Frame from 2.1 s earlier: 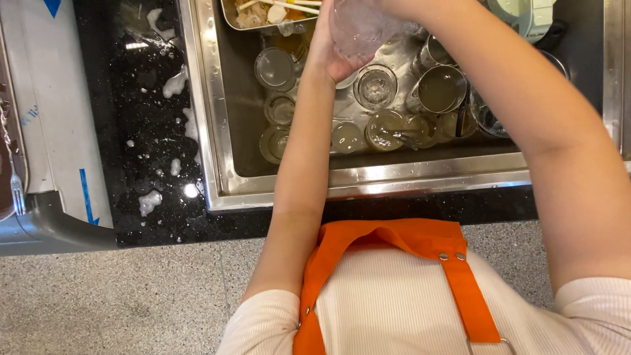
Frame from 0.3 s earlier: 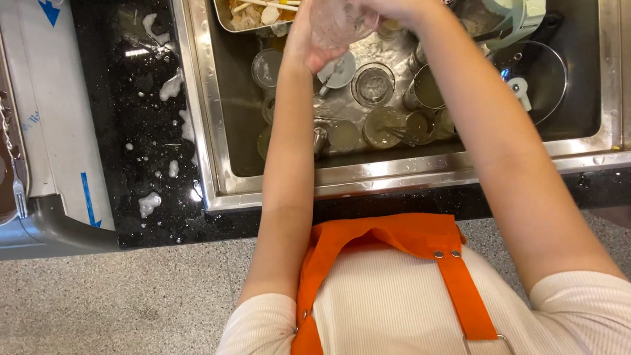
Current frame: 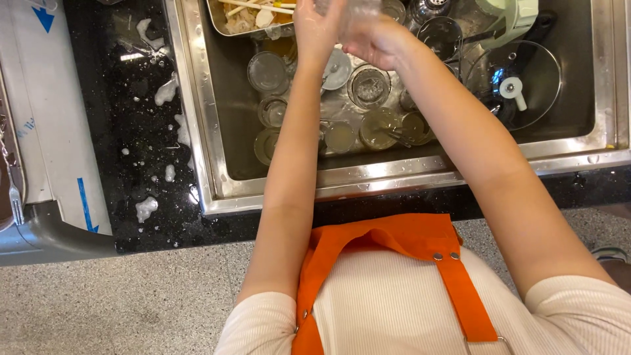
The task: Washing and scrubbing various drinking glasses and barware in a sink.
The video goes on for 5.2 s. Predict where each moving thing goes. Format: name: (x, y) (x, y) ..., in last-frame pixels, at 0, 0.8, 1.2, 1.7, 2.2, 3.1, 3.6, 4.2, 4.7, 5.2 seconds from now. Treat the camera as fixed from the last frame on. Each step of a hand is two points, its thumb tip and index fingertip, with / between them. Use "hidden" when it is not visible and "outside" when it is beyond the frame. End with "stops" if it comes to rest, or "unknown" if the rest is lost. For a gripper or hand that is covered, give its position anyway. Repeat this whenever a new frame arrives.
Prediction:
clear faceted drinking glass: (353, 14) (343, 25) (355, 21) (348, 55) (341, 75) (384, 71) (357, 102) (324, 115) (163, 96) outside
left hand: outside (306, 6)/(344, 8) (365, 18)/outside (368, 79)/(352, 20) (366, 90)/(344, 36) (395, 93)/(376, 29) (373, 136)/(341, 76) (336, 150)/(296, 90) (139, 172)/(105, 159) (54, 153)/(68, 171)
right hand: (349, 19)/(344, 14) (362, 1)/(361, 11) (382, 15)/(377, 4) unknown

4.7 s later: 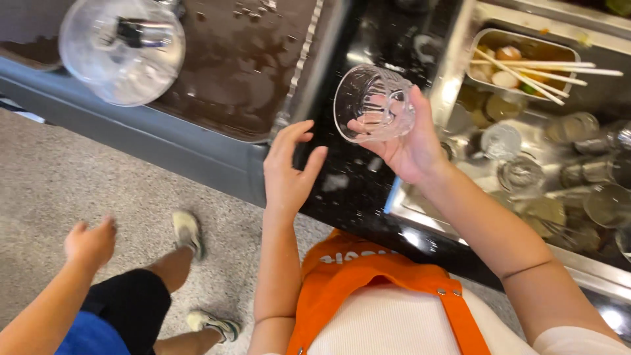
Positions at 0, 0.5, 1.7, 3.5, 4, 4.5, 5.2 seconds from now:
clear faceted drinking glass: (375, 104) outside hidden hidden hidden hidden hidden
left hand: (326, 148)/(311, 121) (239, 84)/(232, 103) (231, 74)/(225, 88) (498, 165)/(497, 152) (500, 166)/(501, 154) (467, 175)/(460, 159) (462, 205)/(484, 198)
right hand: (419, 85)/(375, 96) outside unknown

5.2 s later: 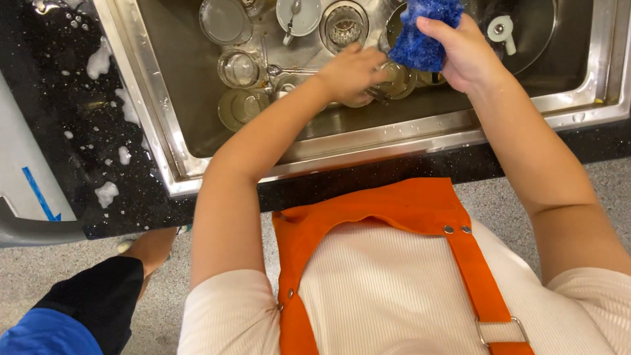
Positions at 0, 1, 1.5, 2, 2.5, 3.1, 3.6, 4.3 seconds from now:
blue scrubbing sponge: (424, 35) (421, 29) (375, 27) (369, 14) (364, 21) (357, 29) (361, 50) (392, 33)
small metal spoon: hidden hidden (344, 46) (335, 33) (342, 44) (354, 43) hidden hidden
left hand: (365, 98)/(383, 75) (319, 77)/(319, 75) (331, 57)/(317, 67) (323, 44)/(320, 64) (324, 54)/(327, 71) (350, 53)/(350, 69) (331, 47)/(346, 24) (362, 66)/(367, 49)
right hand: (422, 24)/(418, 12) (442, 1)/outside (390, 6)/outside (363, 10)/(366, 11) unknown

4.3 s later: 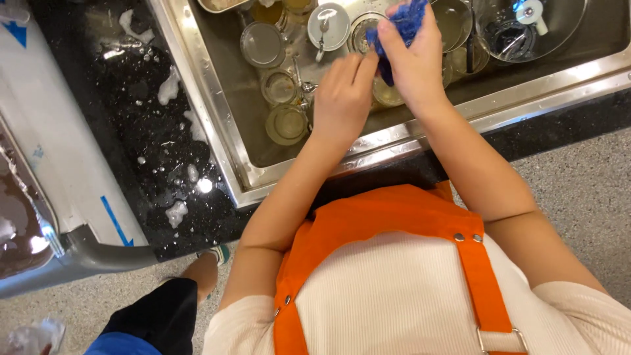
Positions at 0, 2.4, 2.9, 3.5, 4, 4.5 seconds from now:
left hand: (370, 68)/(373, 50) outside outside outside outside outside

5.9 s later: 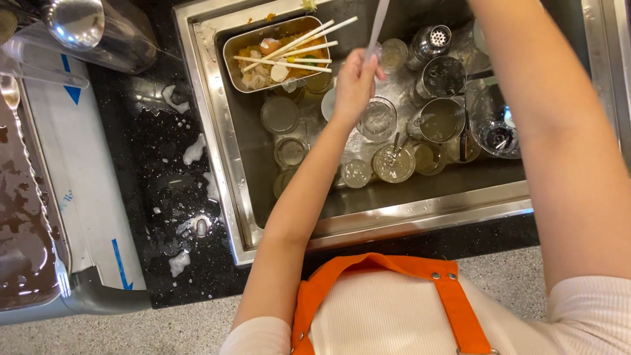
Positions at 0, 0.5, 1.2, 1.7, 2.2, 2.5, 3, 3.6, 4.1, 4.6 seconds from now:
small metal spoon: (373, 61) (356, 63) hidden hidden hidden hidden hidden hidden hidden hidden
pair of metal spoons: (396, 145) (396, 145) (396, 145) (396, 145) (396, 145) (396, 145) (396, 145) (396, 145) (364, 145) (334, 146)
left hand: (374, 58)/(378, 57) (374, 70)/(375, 80) (344, 142)/(345, 137) (257, 212)/(255, 207) (104, 251)/(113, 252) (115, 233)/(120, 246) (223, 212)/(217, 208) (354, 145)/(348, 136) (371, 153)/(374, 148) (321, 149)/(320, 156)

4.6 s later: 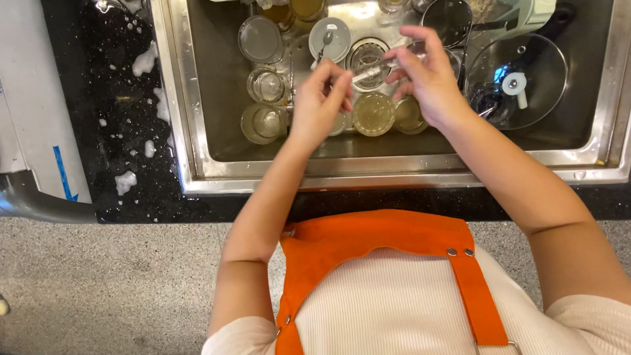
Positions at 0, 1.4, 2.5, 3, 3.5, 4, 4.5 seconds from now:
blue scrubbing sponge: hidden hidden (416, 29) (411, 36) (403, 55) (419, 62) (423, 110)
pair of metal spoons: (367, 72) (361, 30) (389, 46) (384, 43) (393, 53) (410, 55) (390, 102)
left hand: (349, 75)/(344, 83) (355, 71)/(358, 79) (381, 70)/(376, 83) (377, 74)/(372, 84) (388, 72)/(380, 81) (398, 77)/(396, 86) (372, 111)/(359, 121)

